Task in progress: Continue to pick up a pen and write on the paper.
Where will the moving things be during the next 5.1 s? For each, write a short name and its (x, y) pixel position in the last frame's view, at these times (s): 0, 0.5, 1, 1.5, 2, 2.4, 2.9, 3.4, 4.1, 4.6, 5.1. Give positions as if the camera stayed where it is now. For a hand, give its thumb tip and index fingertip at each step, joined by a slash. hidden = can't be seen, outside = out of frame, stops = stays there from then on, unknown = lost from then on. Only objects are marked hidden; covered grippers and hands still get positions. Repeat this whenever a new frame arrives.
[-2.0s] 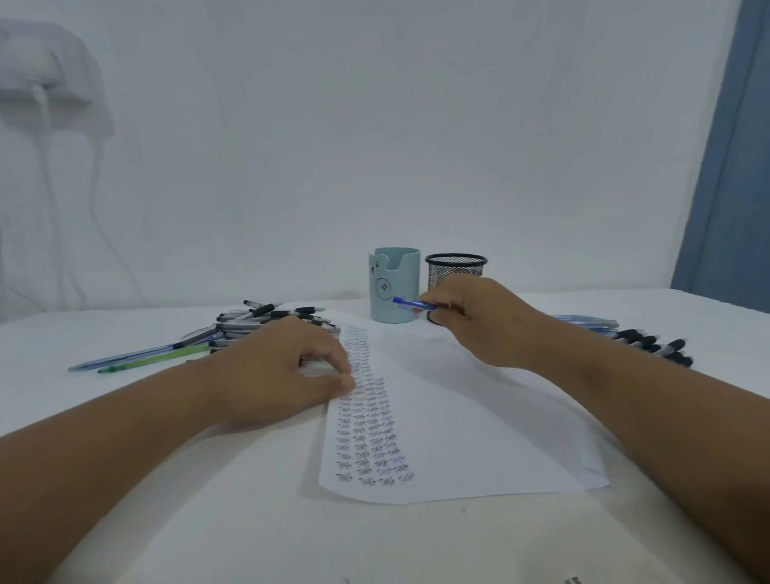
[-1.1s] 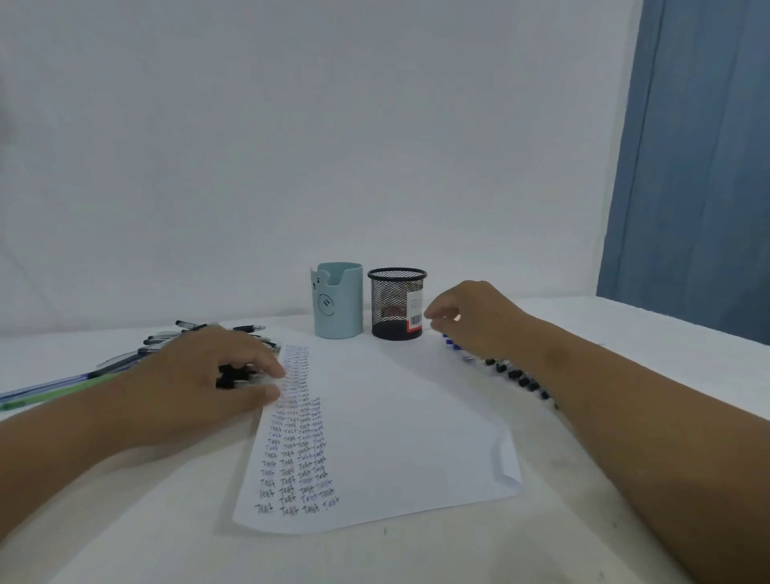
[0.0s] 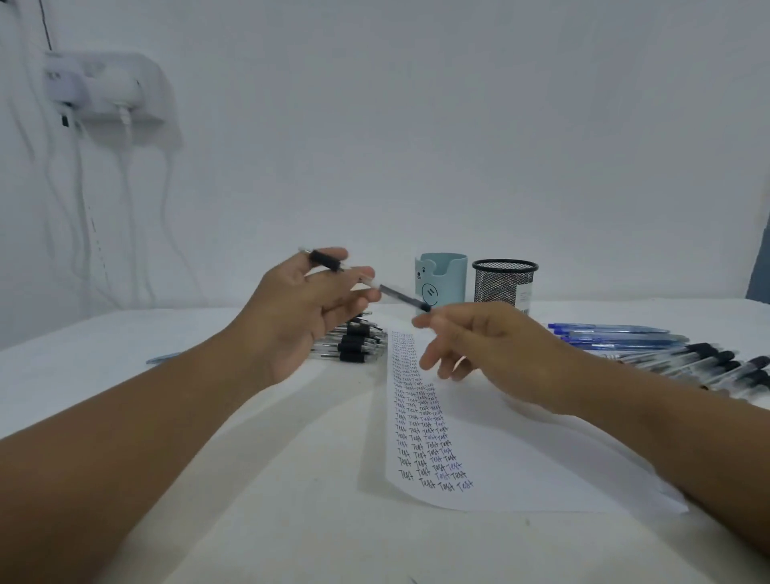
clear pen with black grip: (367, 281) (413, 310) (418, 315) (463, 303) (460, 317) (460, 318) (461, 315) (462, 315) (460, 314) (461, 284) (453, 314)
left hand: (357, 272)/(345, 259) (402, 330)/(396, 331) (413, 326)/(409, 326) (405, 390)/(399, 375) (398, 388)/(397, 378) (398, 388)/(397, 377) (398, 389)/(398, 378) (397, 387)/(397, 378) (397, 388)/(398, 378) (395, 385)/(396, 377) (396, 360)/(393, 377)
right hand: (431, 326)/(415, 333) (469, 270)/(468, 295) (438, 282)/(424, 304) (416, 319)/(427, 332) (421, 359)/(444, 359) (420, 360)/(441, 361) (421, 358)/(445, 356) (422, 358)/(450, 354) (425, 357)/(451, 352) (441, 282)/(450, 293) (450, 312)/(440, 317)

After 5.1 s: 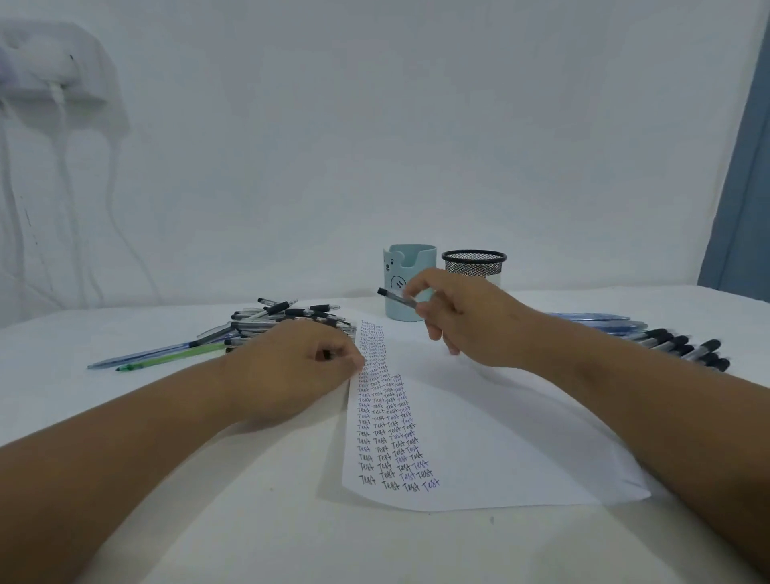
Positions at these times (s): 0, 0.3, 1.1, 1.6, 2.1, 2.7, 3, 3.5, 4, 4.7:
clear pen with black grip: (421, 306) (534, 316) hidden hidden hidden hidden hidden hidden hidden hidden
blue ballpoint pen: hidden hidden hidden (198, 341) (204, 343) (187, 342) (176, 319) (240, 289) (347, 294) (458, 321)
white paper sheet with writing: (472, 415) (472, 415) (472, 415) (472, 415) (472, 415) (472, 415) (472, 415) (472, 415) (472, 415) (500, 432)
left hand: (362, 355)/(360, 373) (390, 352)/(385, 359) (344, 341)/(350, 339) (196, 347)/(214, 334) (218, 348)/(214, 326) (206, 357)/(207, 341) (191, 276)/(210, 294) (215, 231)/(208, 256) (295, 238)/(333, 256) (394, 420)/(397, 387)
right hand: (418, 305)/(408, 310) (534, 318)/(512, 317) (460, 323)/(434, 334) (348, 376)/(349, 380) (351, 378)/(348, 381) (354, 380)/(346, 379) (354, 380)/(346, 380) (357, 379)/(348, 374) (368, 326)/(379, 332) (431, 362)/(440, 362)

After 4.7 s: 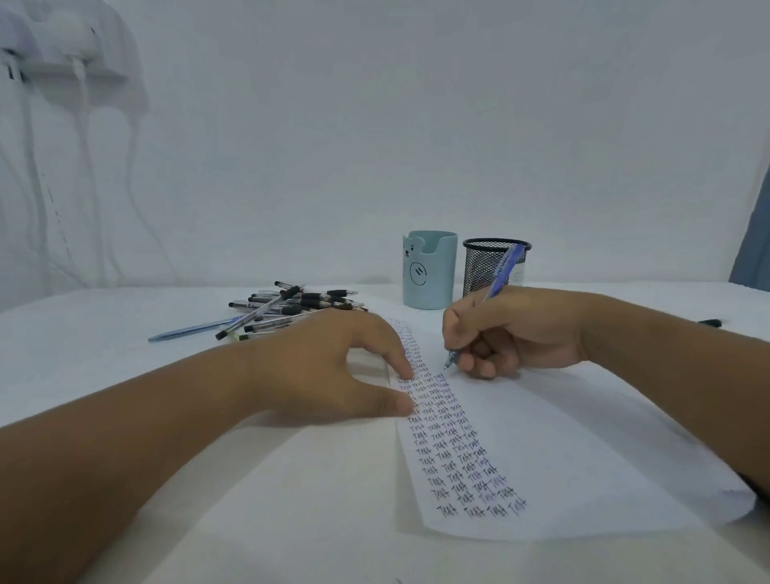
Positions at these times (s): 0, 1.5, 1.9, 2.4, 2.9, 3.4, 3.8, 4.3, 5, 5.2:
blue ballpoint pen: (484, 308) (482, 306) (484, 304) (483, 304) (503, 288) (490, 293) (514, 292) (591, 308) (601, 307) (601, 307)
clear pen with black grip: hidden hidden hidden hidden hidden hidden hidden hidden (299, 328) (309, 309)
left hand: (417, 407)/(418, 374) (427, 408)/(426, 365) (420, 408)/(426, 367) (426, 408)/(425, 362) (421, 407)/(425, 363) (422, 399)/(426, 353) (421, 381)/(429, 349) (416, 384)/(427, 339) (301, 345)/(300, 335) (313, 310)/(310, 312)
right hand: (453, 350)/(463, 350) (428, 346)/(459, 350) (432, 346)/(462, 348) (437, 343)/(469, 344) (439, 271)/(469, 320) (476, 284)/(482, 307) (506, 295)/(500, 299) (615, 305)/(577, 298) (433, 363)/(422, 365) (433, 363)/(423, 366)

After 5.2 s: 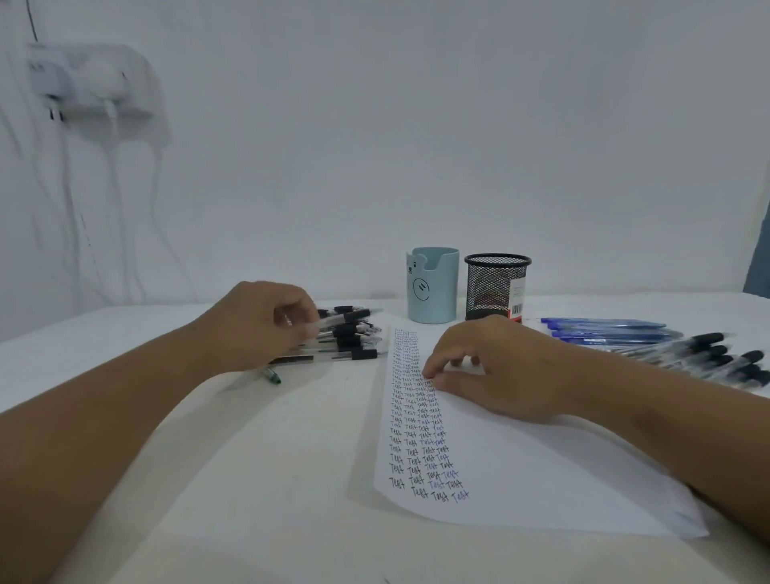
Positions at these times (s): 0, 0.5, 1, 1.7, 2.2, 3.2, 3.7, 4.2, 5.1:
clear pen with black grip: (315, 325) (367, 300) (308, 293) (361, 285) (485, 299) (464, 312) (465, 313) (467, 312) (464, 298)
white paper sheet with writing: (508, 431) (529, 433) (519, 433) stops
left hand: (319, 327)/(315, 328) (360, 293)/(362, 299) (265, 240)/(289, 275) (357, 265)/(365, 263) (411, 382)/(420, 363) (410, 383)/(419, 368) (407, 381)/(420, 366) stops
right hand: (432, 376)/(422, 379) (443, 369)/(436, 370) (450, 362)/(452, 369) (391, 314)/(399, 321) (423, 313)/(447, 326) (426, 353)/(447, 354) (426, 351)/(451, 351) (429, 350)/(455, 347) (453, 289)/(450, 311)

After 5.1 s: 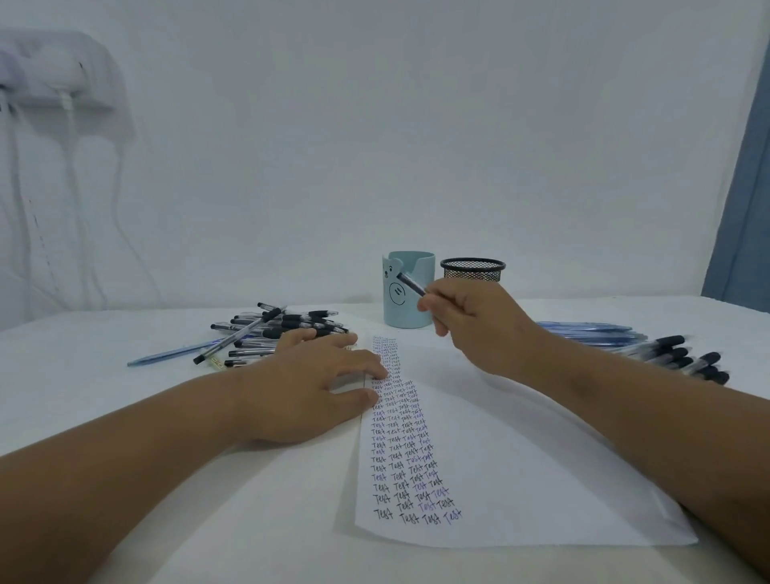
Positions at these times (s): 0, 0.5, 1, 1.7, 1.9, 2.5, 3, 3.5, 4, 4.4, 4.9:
clear pen with black grip: (439, 303) (583, 325) (640, 353) hidden hidden hidden hidden hidden hidden hidden hidden
green pen: (217, 364) (217, 364) (217, 364) (217, 364) (224, 379) (277, 261) (421, 295) (451, 316) (439, 323) (449, 319) (467, 309)
left hand: (380, 386)/(391, 372) (429, 383)/(427, 370) (424, 406)/(427, 387) (211, 346)/(234, 350) (238, 384)/(248, 372) (254, 247)/(254, 249) (383, 352)/(373, 327) (383, 392)/(384, 380) (383, 388)/(385, 377) (386, 390)/(383, 379) (437, 291)/(446, 272)
right hand: (429, 294)/(425, 316) (571, 329)/(553, 327) (686, 334)/(614, 333) (363, 380)/(377, 378) (370, 379)/(378, 380) (371, 358)/(372, 364) (399, 281)/(401, 306) (390, 346)/(422, 345) (403, 361)/(425, 358) (396, 348)/(425, 352) (447, 401)/(510, 356)

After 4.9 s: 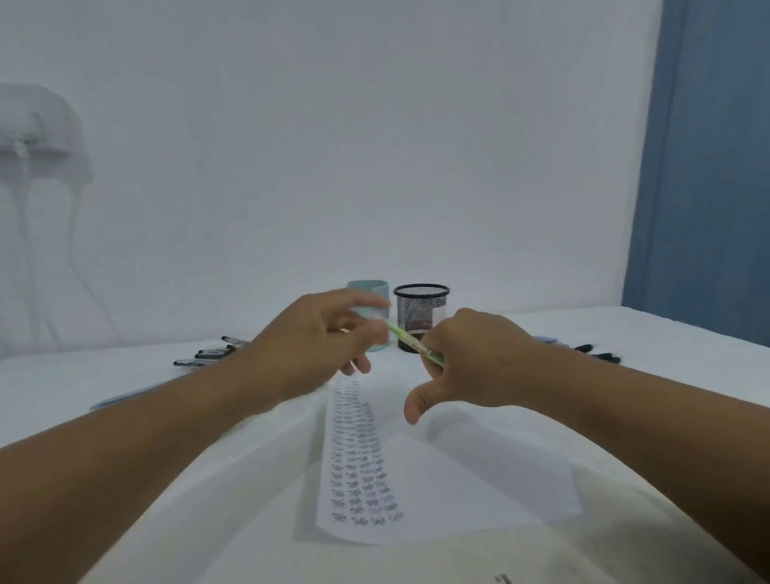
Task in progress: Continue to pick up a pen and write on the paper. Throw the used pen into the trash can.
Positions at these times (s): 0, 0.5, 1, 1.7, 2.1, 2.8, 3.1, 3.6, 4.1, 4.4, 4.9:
green pen: (407, 338) outside outside hidden hidden hidden hidden hidden hidden hidden hidden
clear pen with black grip: (242, 416) (242, 416) (242, 416) (242, 416) (242, 416) (242, 416) (242, 416) (244, 403) (325, 348) (329, 336) (336, 329)
left hand: (383, 323)/(391, 306) outside outside outside outside (579, 333)/(600, 345) (313, 335)/(319, 344) (276, 387)/(257, 396) (323, 348)/(335, 338) (323, 312)/(339, 328) (294, 303)/(334, 316)
right hand: (396, 417)/(448, 374) outside outside outside outside (589, 357)/(576, 368) (363, 362)/(370, 372) (354, 409)/(361, 402) (369, 352)/(358, 333) (365, 343)/(364, 344) (368, 337)/(371, 339)

